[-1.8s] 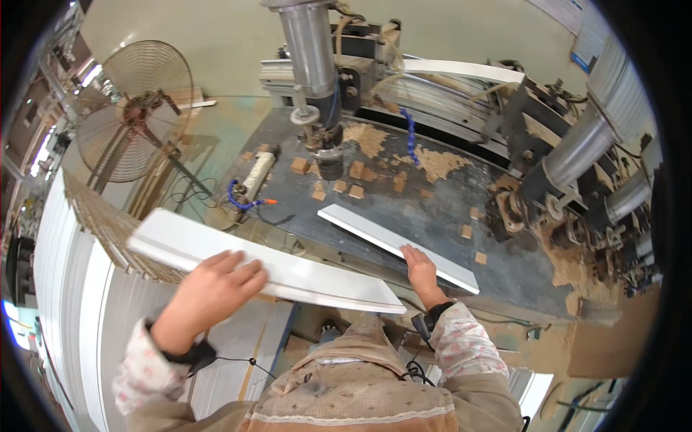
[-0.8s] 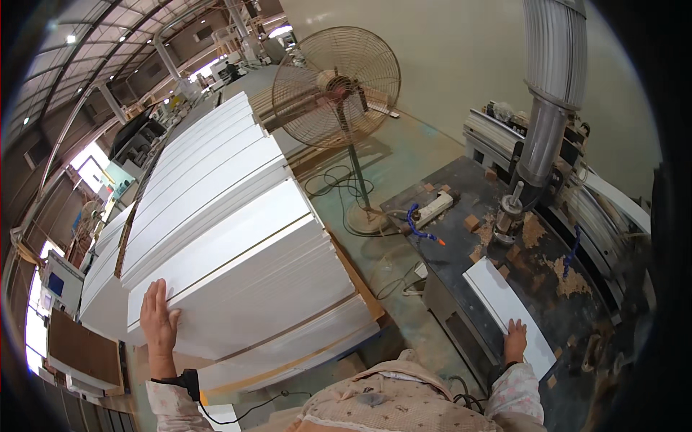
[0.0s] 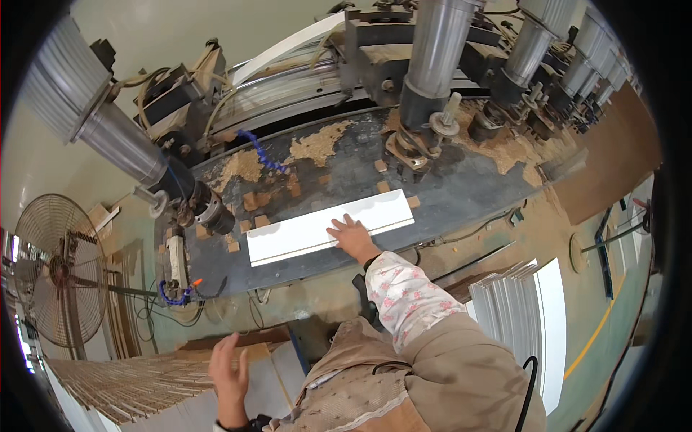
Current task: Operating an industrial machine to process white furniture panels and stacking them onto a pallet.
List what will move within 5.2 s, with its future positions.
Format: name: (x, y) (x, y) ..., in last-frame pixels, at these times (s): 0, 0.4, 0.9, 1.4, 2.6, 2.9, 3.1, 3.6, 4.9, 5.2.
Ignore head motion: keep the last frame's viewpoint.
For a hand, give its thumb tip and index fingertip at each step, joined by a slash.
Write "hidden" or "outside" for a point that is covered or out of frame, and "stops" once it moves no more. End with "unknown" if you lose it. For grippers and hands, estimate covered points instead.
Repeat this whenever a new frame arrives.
white grooved panel: (330, 227) (331, 228) (331, 229) (301, 276) outside outside outside hidden hidden hidden
white grooved panel: (551, 329) (551, 329) (549, 335) (416, 279) (307, 231) (311, 233) (315, 232) (330, 227) (324, 254) (305, 282)
white grooved panel: hidden hidden hidden (543, 331) (543, 331) (543, 331) (543, 331) (543, 331) (531, 316) (427, 280)
left hand: (243, 354)/(234, 338) (323, 278)/(320, 257) (324, 277)/(317, 248) (276, 289)/(283, 279) unknown
right hand: (341, 244)/(331, 228) (469, 266)/(477, 239) (536, 371)/(549, 352) (475, 263)/(464, 250) (331, 240)/(318, 226) (332, 241)/(319, 227) (326, 244)/(315, 229) (337, 245)/(331, 228) (521, 357)/(526, 352) (483, 271)/(479, 259)

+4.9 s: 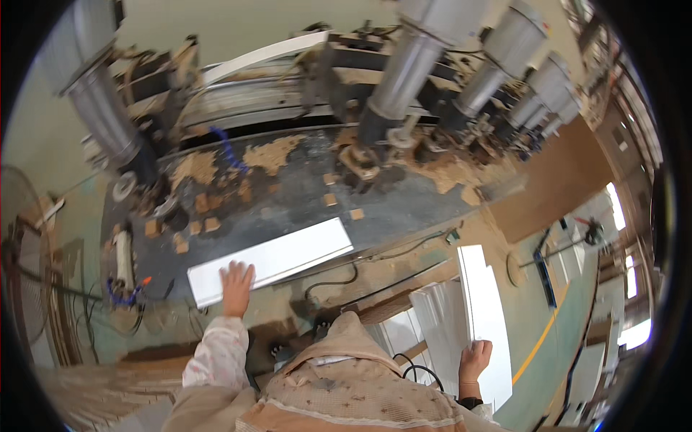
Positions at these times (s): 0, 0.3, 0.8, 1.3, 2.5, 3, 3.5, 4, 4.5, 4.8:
white grooved panel: (270, 260) (258, 282) (123, 395) hidden hidden hidden hidden hidden hidden hidden
white grooved panel: (476, 308) (388, 261) (270, 247) (257, 241) (280, 232) (268, 238) (238, 243) (260, 286) (174, 233) hidden
left hand: (247, 284)/(250, 271) (224, 299)/(231, 287) unknown
right hand: (470, 351)/(475, 346) (426, 272)/(422, 261) (286, 262)/(278, 251) (279, 248)/(268, 236) (277, 255)/(277, 234) (286, 251)/(281, 230) (282, 241)/(268, 228) (297, 265)/(284, 258) (243, 232)/(238, 208) unknown

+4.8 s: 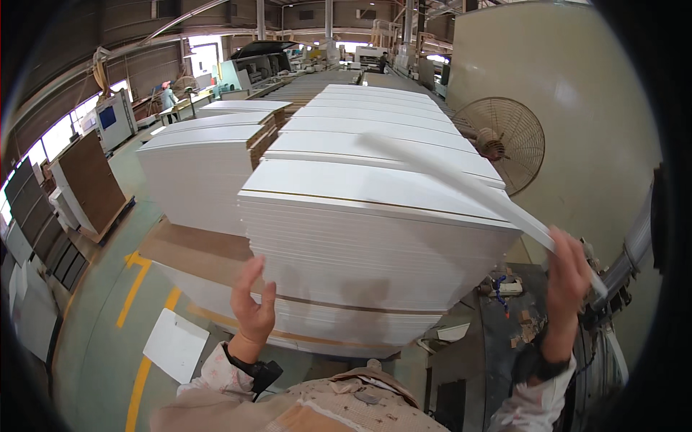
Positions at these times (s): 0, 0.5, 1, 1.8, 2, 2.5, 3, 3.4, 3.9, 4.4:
white grooved panel: (492, 200) (366, 180) (364, 182) (476, 172) (476, 172) hidden hidden hidden hidden hidden
stack of white panels: (368, 254) (368, 254) (368, 254) (368, 254) (368, 254) (374, 229) (370, 257) (389, 251) (394, 245) (388, 246)
left hand: (273, 280)/(260, 260) (247, 194)/(245, 168) (231, 195)/(250, 170) (334, 222)/(329, 193) (332, 210)/(326, 184) (200, 211)/(214, 208) (263, 286)/(273, 287) (266, 281)/(279, 278) (271, 281)/(283, 282) (274, 284)/(283, 282)
right hand: (556, 250)/(557, 234) (522, 206)/(520, 181) (545, 219)/(523, 195) (506, 222)/(480, 216) (508, 228)/(483, 217) (491, 274)/(477, 270) (464, 299)/(465, 291) (482, 300)/(476, 294) (488, 290)/(478, 285) (485, 286)/(474, 282)

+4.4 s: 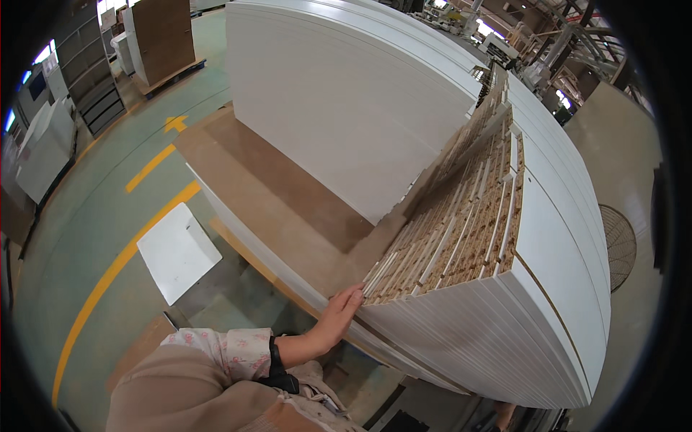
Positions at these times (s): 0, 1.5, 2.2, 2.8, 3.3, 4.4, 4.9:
stack of white panels: (487, 308) (324, 174) (311, 138) (311, 161) (323, 140) (322, 109) (322, 109)
stack of white panels: (568, 227) (568, 227) (568, 227) (568, 227) (568, 227) (509, 286) (494, 283)
left hand: (356, 294)/(362, 285) (239, 171)/(239, 168) (222, 148)/(233, 158) (228, 177)/(227, 181) (238, 164)/(240, 163) (392, 242)/(392, 247) (372, 261)/(380, 263)
right hand: (517, 388)/(511, 375) (385, 267)/(380, 257) (346, 272)/(340, 266) (340, 266)/(334, 266) (347, 254)/(342, 253) (514, 397)/(507, 389) (529, 359)/(522, 345)

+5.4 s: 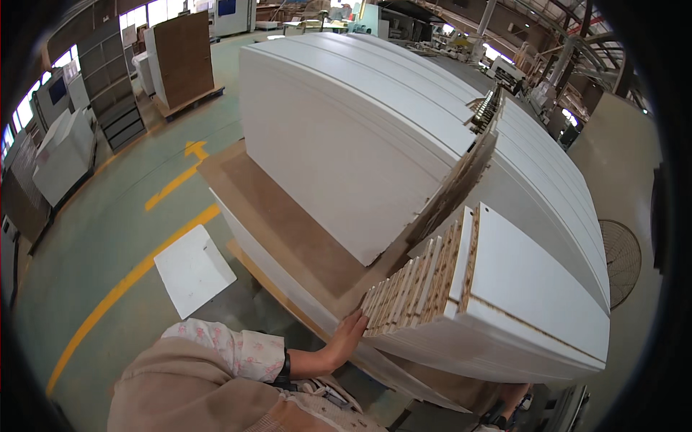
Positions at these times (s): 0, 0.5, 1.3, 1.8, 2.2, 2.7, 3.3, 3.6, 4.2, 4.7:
stack of white panels: (492, 319) (440, 306) (291, 152) hidden hidden hidden hidden hidden hidden hidden
left hand: (362, 317)/(360, 313) (309, 285)/(321, 288) (225, 156)/(236, 154) (288, 283)/(284, 285) (384, 418)/(381, 415) outside outside outside outside outside
right hand: (525, 371)/(524, 360) (504, 374)/(501, 360) (373, 311)/(372, 299) outside unknown

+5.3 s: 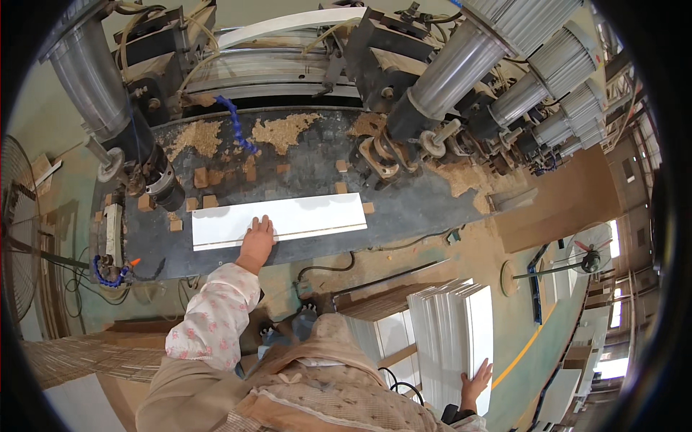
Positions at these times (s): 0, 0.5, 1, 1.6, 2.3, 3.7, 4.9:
white grooved panel: (279, 220) (279, 219) (275, 236) (204, 383) outside hidden (143, 431)
white grooved panel: (480, 343) (478, 350) (405, 280) (275, 236) (262, 217) (285, 221) (249, 276)
white grooved panel: hidden hidden (485, 330) (485, 330) (485, 330) (485, 330) (313, 264)
left hand: (272, 245)/(268, 223) (273, 241)/(269, 221) (277, 270)/(273, 249) (209, 404)/(205, 387) outside (266, 279)/(259, 250) (230, 291)/(237, 276)
right hand: (462, 381)/(489, 360) (465, 378)/(488, 358) (448, 296)/(443, 279) (292, 241)/(274, 234) (279, 231)/(267, 212) (309, 251)/(306, 224) (365, 257)/(341, 246)

